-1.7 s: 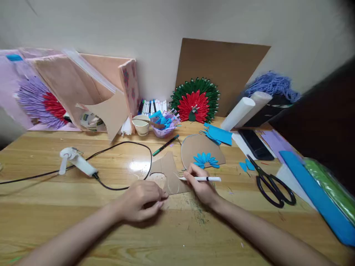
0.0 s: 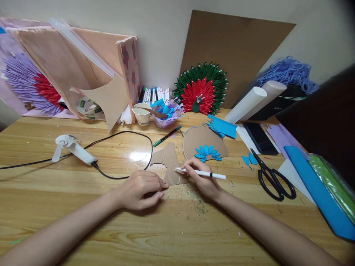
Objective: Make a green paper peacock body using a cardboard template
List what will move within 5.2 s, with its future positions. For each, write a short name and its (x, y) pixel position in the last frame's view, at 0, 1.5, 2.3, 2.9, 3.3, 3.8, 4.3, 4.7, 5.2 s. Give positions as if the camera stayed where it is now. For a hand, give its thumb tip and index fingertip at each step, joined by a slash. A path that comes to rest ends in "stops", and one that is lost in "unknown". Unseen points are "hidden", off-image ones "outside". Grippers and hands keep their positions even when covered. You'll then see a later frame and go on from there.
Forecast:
right hand: (185, 165)/(184, 172) (185, 173)/(190, 174) (181, 166)/(185, 172) (186, 166)/(192, 175) (188, 165)/(196, 174) (183, 164)/(189, 172) (186, 164)/(194, 173) (180, 168)/(185, 173) (181, 167)/(186, 175)

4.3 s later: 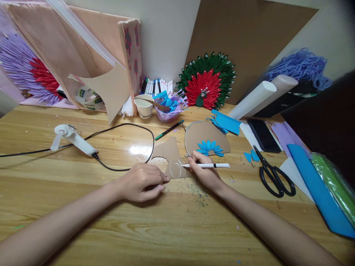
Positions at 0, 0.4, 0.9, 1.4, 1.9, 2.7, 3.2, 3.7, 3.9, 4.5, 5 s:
white marker pen: (206, 166) (201, 166) (201, 168) (204, 168) (205, 172) (202, 167) (194, 170) (195, 173) (195, 172) (197, 174) (199, 173)
right hand: (188, 158)/(196, 167) (181, 162)/(186, 167) (182, 161)/(188, 169) (186, 160)/(194, 169) (186, 165)/(195, 174) (184, 163)/(186, 164) (180, 166)/(178, 165) (179, 172)/(179, 173) (180, 174)/(180, 174) (183, 177)/(182, 178) (185, 177)/(186, 179)

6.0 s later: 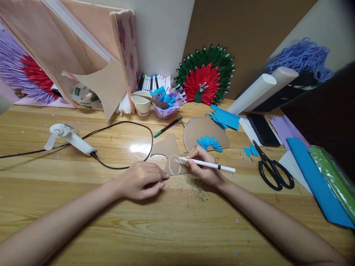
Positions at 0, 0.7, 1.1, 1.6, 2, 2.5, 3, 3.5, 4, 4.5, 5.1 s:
white marker pen: (208, 164) (196, 161) (197, 170) (246, 142) (233, 139) (243, 147) (194, 167) (191, 175) (192, 175) (193, 175) (195, 174)
small cardboard piece with white oval outline: (170, 154) (170, 154) (172, 157) (213, 130) (208, 131) (209, 132) (167, 160) stops
left hand: (161, 185)/(165, 187) (162, 191)/(162, 192) (161, 194)/(163, 196) (160, 186)/(164, 189) (159, 185)/(164, 188) (159, 170)/(166, 170) (150, 157)/(144, 150) (158, 162)/(153, 149) stops
right hand: (187, 160)/(190, 161) (186, 167)/(192, 161) (181, 173)/(194, 167) (228, 145)/(237, 141) (220, 142)/(226, 140) (224, 147)/(231, 144) (178, 169)/(185, 167) (178, 172)/(175, 169) (177, 171)/(176, 170) (177, 175)/(177, 175) (181, 177)/(179, 178)

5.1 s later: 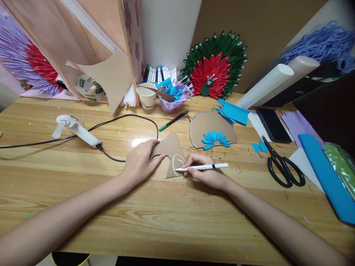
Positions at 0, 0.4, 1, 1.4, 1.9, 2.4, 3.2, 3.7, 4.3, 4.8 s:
white marker pen: (202, 168) (203, 170) (207, 169) (209, 162) (210, 164) (211, 167) (209, 165) (214, 164) (207, 163) (204, 162)
right hand: (187, 171)/(185, 172) (190, 174)/(188, 175) (193, 174)/(192, 176) (192, 163)/(194, 164) (193, 165)/(196, 167) (193, 170)/(196, 173) (193, 165)/(193, 166) (195, 163)/(197, 165) (191, 160)/(190, 160) (189, 159)/(186, 158)

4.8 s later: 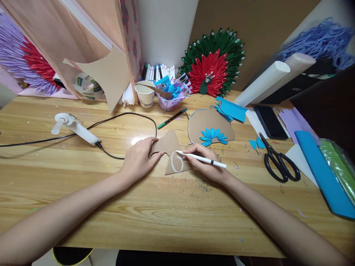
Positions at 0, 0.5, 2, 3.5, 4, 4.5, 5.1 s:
white marker pen: (202, 159) (201, 159) (203, 159) (217, 159) (238, 151) (274, 160) (228, 161)
small cardboard piece with white oval outline: (172, 150) (172, 150) (172, 150) (171, 151) (168, 128) (194, 127) (176, 144)
left hand: (162, 152)/(158, 141) (162, 152)/(158, 141) (162, 152)/(158, 141) (162, 152)/(156, 140) (156, 134)/(148, 118) (174, 131)/(166, 119) (153, 135)/(156, 130)
right hand: (187, 156)/(184, 155) (187, 156)/(183, 155) (188, 156)/(187, 156) (196, 155)/(198, 159) (213, 139)/(208, 134) (226, 143)/(227, 147) (200, 152)/(205, 152)

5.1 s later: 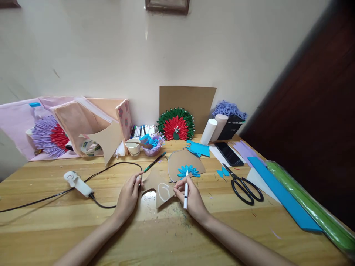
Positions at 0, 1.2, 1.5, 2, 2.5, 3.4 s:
white marker pen: (186, 190) (181, 202) (180, 210) (160, 173) (147, 168) (144, 170)
small cardboard piece with white oval outline: (159, 185) (159, 186) (159, 186) (159, 186) (160, 187) (198, 153)
left hand: (139, 179)/(143, 174) (157, 204)/(160, 203) (158, 207)/(160, 209) (146, 180)/(147, 182) (149, 182)/(147, 180) (208, 162)/(201, 170)
right hand: (174, 188)/(179, 187) (174, 202)/(174, 204) (172, 210)/(170, 210) (173, 199)/(171, 185) (169, 202)/(169, 189) (223, 168)/(221, 172)

